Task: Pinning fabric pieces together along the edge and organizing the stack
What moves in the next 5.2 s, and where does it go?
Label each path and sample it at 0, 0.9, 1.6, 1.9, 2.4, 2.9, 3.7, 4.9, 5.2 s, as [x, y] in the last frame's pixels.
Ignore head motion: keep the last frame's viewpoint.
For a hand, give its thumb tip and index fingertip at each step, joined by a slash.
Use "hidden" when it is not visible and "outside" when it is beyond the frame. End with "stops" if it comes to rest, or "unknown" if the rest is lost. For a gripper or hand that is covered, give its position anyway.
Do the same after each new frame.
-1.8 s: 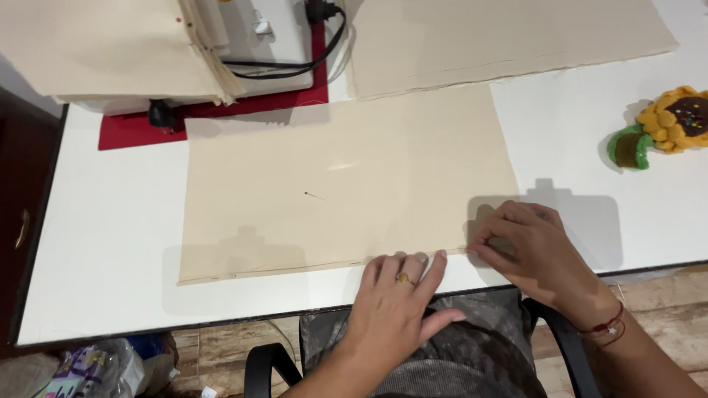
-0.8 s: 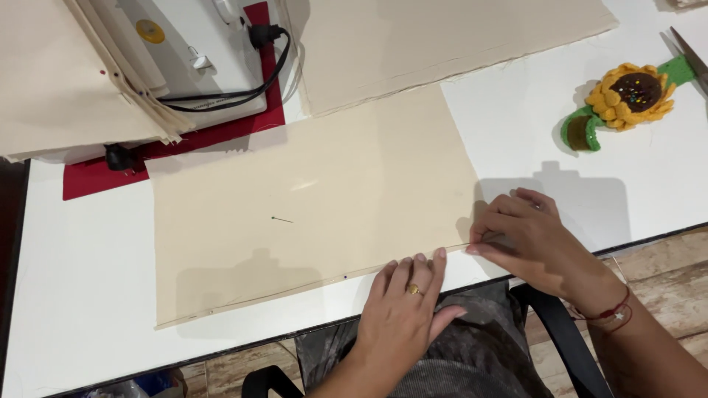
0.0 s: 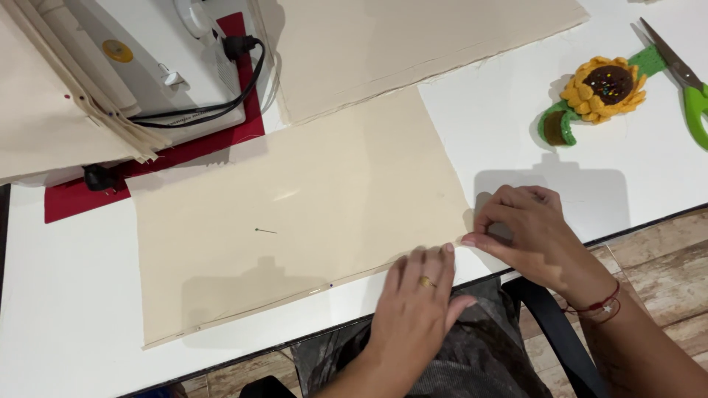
cream fabric panel with pinned hem: [297, 213] [291, 213] [305, 208] [277, 221] stops
dark-headed sewing pin: [264, 231] [264, 231] [263, 242] [343, 202] [413, 220] [479, 238] [452, 245] [446, 245] [442, 246]
left hand: [476, 299]/[447, 245] [491, 296]/[469, 237] [445, 260]/[473, 240] [444, 266]/[452, 241] [450, 271]/[460, 238] [448, 281]/[466, 241] [453, 294]/[438, 247] [450, 298]/[433, 280] [453, 300]/[431, 283]
right hand: [465, 242]/[481, 241] [437, 208]/[432, 200] [267, 224]/[274, 239] [340, 201]/[342, 201] [426, 169]/[430, 175] [494, 245]/[486, 236] [483, 251]/[455, 234] [467, 240]/[453, 240] [460, 242]/[448, 242]

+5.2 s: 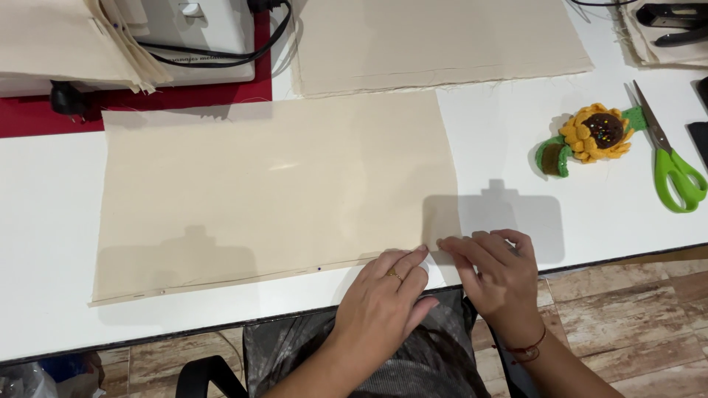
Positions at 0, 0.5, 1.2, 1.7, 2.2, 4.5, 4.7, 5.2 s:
cream fabric panel with pinned hem: [279, 186] [281, 188] [281, 184] [277, 185] [285, 191] outside outside outside
dark-headed sewing pin: [435, 247] [425, 246] [449, 249] hidden hidden hidden hidden hidden
left hand: [436, 301]/[419, 281] [439, 305]/[420, 282] [436, 298]/[423, 276] [434, 299]/[423, 279] [391, 285]/[379, 271] outside outside outside
right hand: [453, 246]/[442, 243] [441, 247]/[432, 244] [463, 272]/[458, 248] [466, 273]/[452, 255] [451, 264]/[445, 238] outside outside outside

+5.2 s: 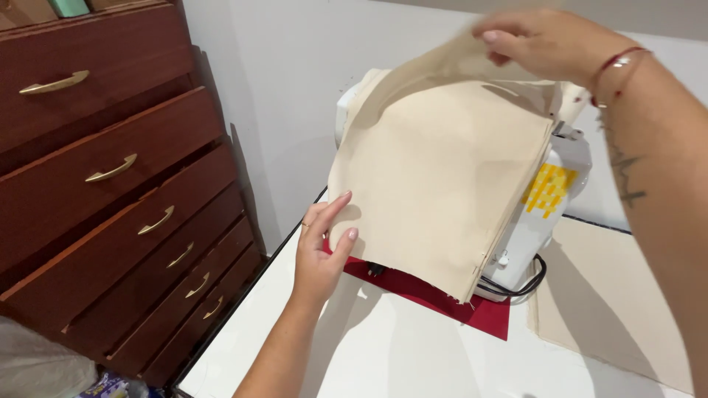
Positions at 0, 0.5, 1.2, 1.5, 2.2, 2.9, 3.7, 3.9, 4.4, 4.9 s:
cream fabric panel with pinned hem: [426, 133] [391, 153] [435, 168] [440, 154] [422, 166] [431, 164] [442, 162] [440, 161] [439, 161] [446, 163]
stack of pinned cream fabric pieces: [442, 177] [442, 177] [442, 177] [442, 177] [442, 177] [468, 184] [487, 185] [485, 183] [487, 184] [497, 187]
left hand: [351, 229]/[348, 197] [372, 265]/[356, 216] [379, 256]/[351, 216] [348, 250]/[326, 212] [448, 287]/[453, 236] [431, 270]/[432, 241] [443, 277]/[438, 242] [443, 276]/[439, 243] [446, 275]/[440, 244] [462, 284]/[456, 253]
right hand: [490, 37]/[476, 41] [416, 69]/[396, 66] [348, 140]/[348, 101] [365, 273]/[351, 249] [495, 291]/[493, 262] [459, 280]/[473, 274] [465, 276]/[472, 271] [454, 276]/[471, 270] [465, 275]/[478, 272] [467, 274]/[467, 268]

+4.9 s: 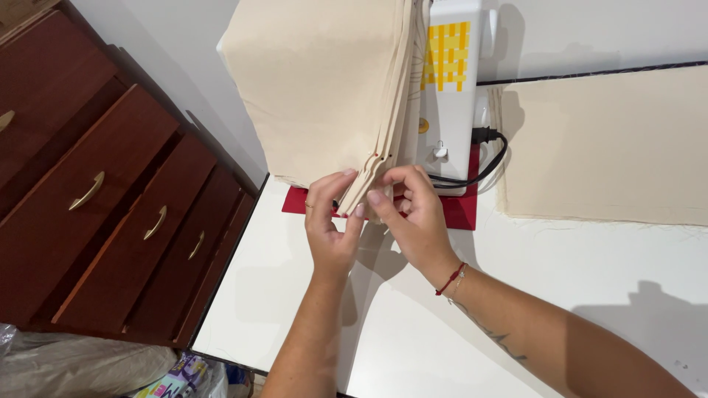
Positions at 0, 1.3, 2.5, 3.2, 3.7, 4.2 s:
plain cream fabric panel: [608, 147] [688, 153] [565, 348] [485, 338] [469, 327] [467, 324]
stack of pinned cream fabric pieces: [334, 94] [354, 240] stops
left hand: [363, 204]/[353, 175] [376, 211]/[381, 201] [411, 390]/[419, 384] [396, 391]/[396, 385] [399, 389]/[391, 389] [399, 380]/[386, 384]
right hand: [371, 192]/[381, 185] [597, 203]/[586, 194] outside/[499, 394] [431, 394]/[437, 385] [425, 391]/[434, 388] [426, 389]/[438, 389]

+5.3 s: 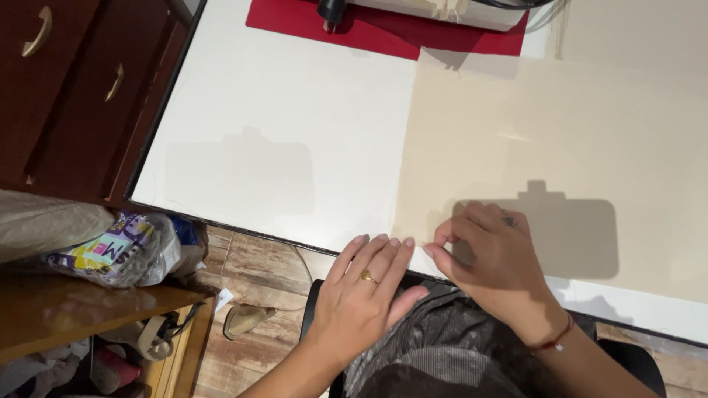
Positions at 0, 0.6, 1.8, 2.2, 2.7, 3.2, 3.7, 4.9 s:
plain cream fabric panel: [564, 166] [567, 172] [572, 178] [573, 177] [584, 179] [595, 179] [607, 181] [599, 179]
left hand: [429, 290]/[411, 244] [433, 302]/[409, 248] [449, 320]/[430, 245] [460, 323]/[438, 247] [481, 337]/[455, 250] [499, 350]/[479, 254] [515, 342]/[504, 262] [546, 328]/[558, 274]
right hand: [431, 250]/[443, 249] [450, 255]/[460, 251] [476, 253]/[483, 255] [472, 251]/[483, 253] [507, 267]/[511, 265] [509, 271]/[525, 267] [527, 275]/[544, 272] [586, 287]/[598, 288]

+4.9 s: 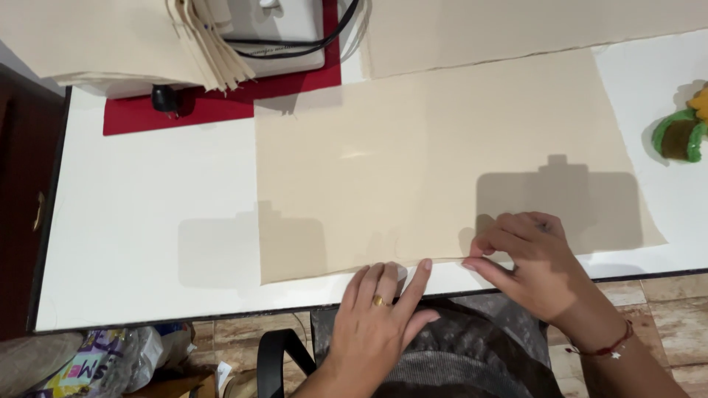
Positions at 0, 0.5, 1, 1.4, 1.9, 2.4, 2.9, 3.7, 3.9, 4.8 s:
plain cream fabric panel: [440, 164] [440, 167] [371, 172] [369, 174] [366, 174] [364, 175] stops
left hand: [441, 314]/[426, 263] [461, 314]/[449, 259] [383, 313]/[369, 265] [399, 316]/[379, 266] [415, 317]/[391, 264] [430, 312]/[405, 263] [456, 316]/[432, 260] [495, 318]/[474, 254] [500, 314]/[479, 254] [531, 309]/[515, 249]
right hand: [469, 261]/[480, 258] [474, 256]/[486, 256] [405, 263]/[410, 263] [405, 263]/[419, 259] [430, 261]/[444, 256] [457, 261]/[464, 253] [480, 255]/[488, 253] [504, 254]/[522, 251] [523, 250]/[534, 248] [539, 248]/[555, 242]

